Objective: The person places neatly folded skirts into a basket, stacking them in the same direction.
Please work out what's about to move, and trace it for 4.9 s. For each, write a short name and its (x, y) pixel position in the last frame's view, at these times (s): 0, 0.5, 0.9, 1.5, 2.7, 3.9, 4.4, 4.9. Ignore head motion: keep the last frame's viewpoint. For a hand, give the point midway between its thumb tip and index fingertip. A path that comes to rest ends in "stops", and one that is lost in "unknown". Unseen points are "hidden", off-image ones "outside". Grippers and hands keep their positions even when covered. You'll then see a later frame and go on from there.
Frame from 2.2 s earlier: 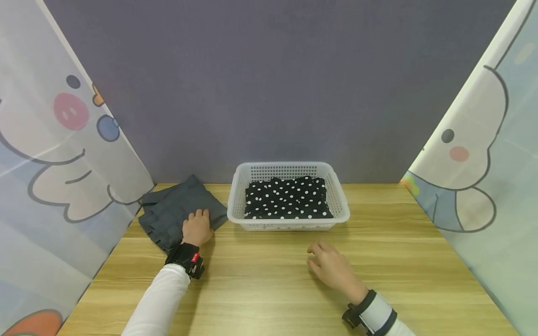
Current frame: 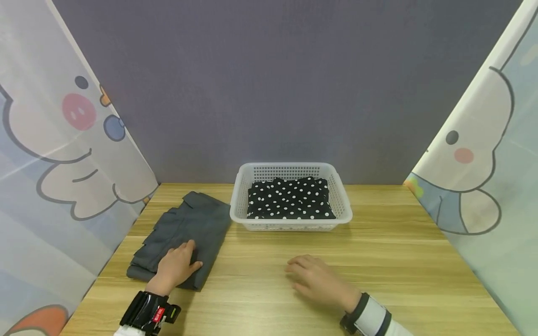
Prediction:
folded dark gray pleated skirt: (184, 240) (185, 247) (187, 254) (191, 264) (206, 276) (255, 279) (273, 276) (290, 276)
left hand: (192, 265) (183, 279) (173, 287) (163, 298) (172, 312) (232, 308) (251, 304) (268, 301)
right hand: (288, 284) (278, 285) (268, 285) (244, 279) (232, 304) (277, 289) (296, 289) (312, 288)

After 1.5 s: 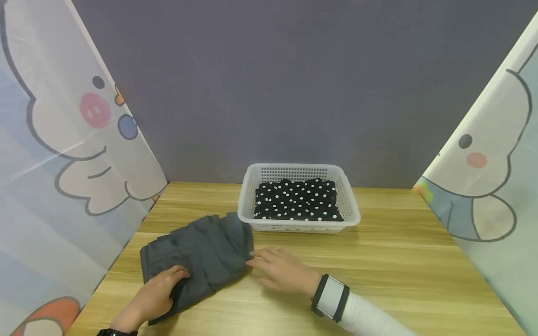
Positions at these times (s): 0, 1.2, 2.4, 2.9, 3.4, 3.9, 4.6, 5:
folded dark gray pleated skirt: (199, 261) (214, 274) (262, 278) (280, 277) (297, 276) (304, 276) stops
left hand: (171, 293) (180, 308) (238, 307) (257, 304) (274, 301) (281, 300) (269, 276) (258, 267)
right hand: (250, 278) (238, 302) (283, 290) (302, 290) (318, 290) (326, 290) (336, 276) (346, 271)

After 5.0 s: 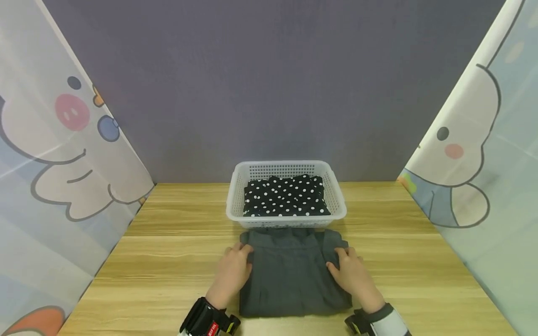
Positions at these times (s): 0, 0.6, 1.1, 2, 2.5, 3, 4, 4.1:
folded dark gray pleated skirt: (294, 271) (293, 270) (291, 271) (289, 272) (287, 272) (286, 276) (290, 248) (290, 243)
left hand: (249, 264) (248, 269) (250, 272) (250, 271) (249, 269) (247, 278) (247, 249) (247, 243)
right hand: (335, 263) (331, 263) (322, 265) (319, 265) (320, 266) (325, 275) (332, 248) (332, 242)

